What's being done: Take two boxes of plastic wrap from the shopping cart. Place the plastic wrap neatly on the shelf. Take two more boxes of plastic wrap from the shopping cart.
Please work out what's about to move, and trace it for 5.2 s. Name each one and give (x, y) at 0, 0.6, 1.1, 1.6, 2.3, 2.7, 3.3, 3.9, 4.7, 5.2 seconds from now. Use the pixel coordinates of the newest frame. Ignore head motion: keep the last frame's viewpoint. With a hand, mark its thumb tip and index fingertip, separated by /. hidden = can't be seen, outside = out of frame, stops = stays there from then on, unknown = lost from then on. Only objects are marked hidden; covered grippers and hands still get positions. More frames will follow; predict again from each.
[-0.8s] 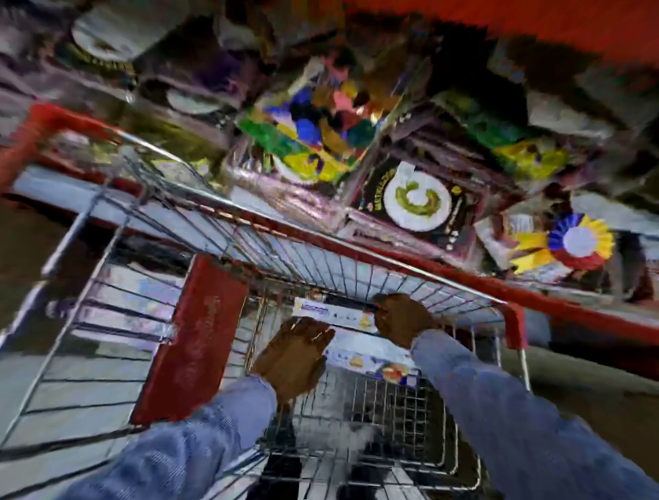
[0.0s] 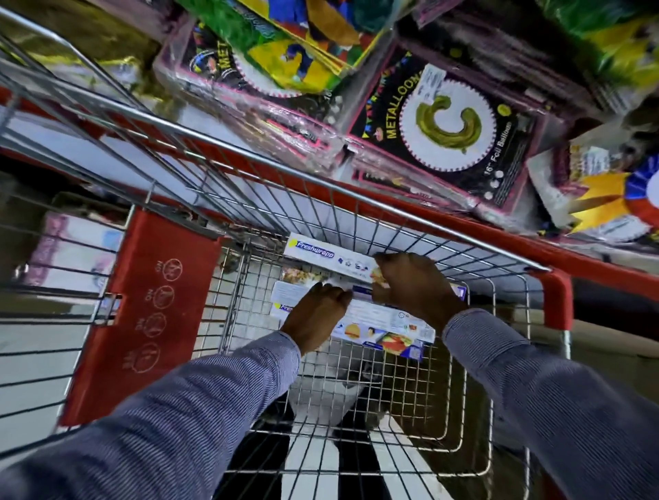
white Freshwrapp box: (353, 312) (399, 250) hidden hidden hidden hidden hidden hidden hidden hidden
white Freshwrapp box with food pictures: (362, 290) (362, 290) (362, 290) (362, 290) (362, 290) (362, 290) (362, 290) (362, 290) (362, 288) (388, 191)
white and blue Freshwrapp box: (348, 333) (348, 333) (348, 333) (348, 333) (348, 333) (348, 333) (348, 333) (348, 333) (342, 326) (333, 311)
left hand: (320, 318)/(342, 293) (346, 284)/(386, 159) unknown

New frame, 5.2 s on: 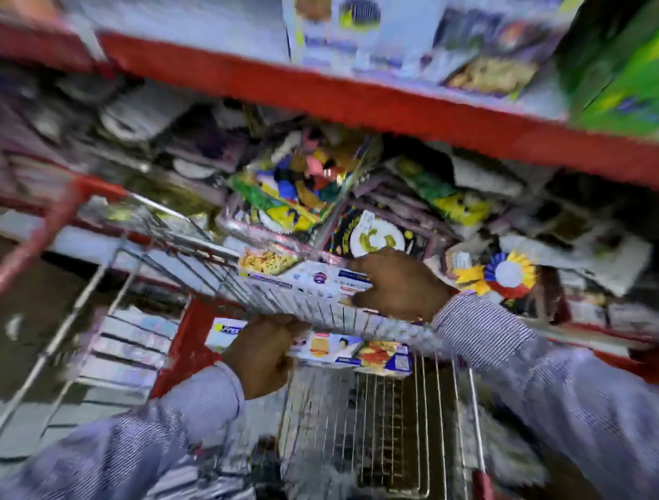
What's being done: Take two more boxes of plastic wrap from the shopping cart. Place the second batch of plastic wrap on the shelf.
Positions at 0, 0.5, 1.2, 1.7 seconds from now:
white Freshwrapp box with food pictures: (327, 280) outside outside outside
white and blue Freshwrapp box: (309, 346) (344, 71) outside outside
left hand: (286, 362)/(303, 327) (301, 133)/(339, 62) outside outside
right hand: (350, 300)/(350, 281) outside outside outside

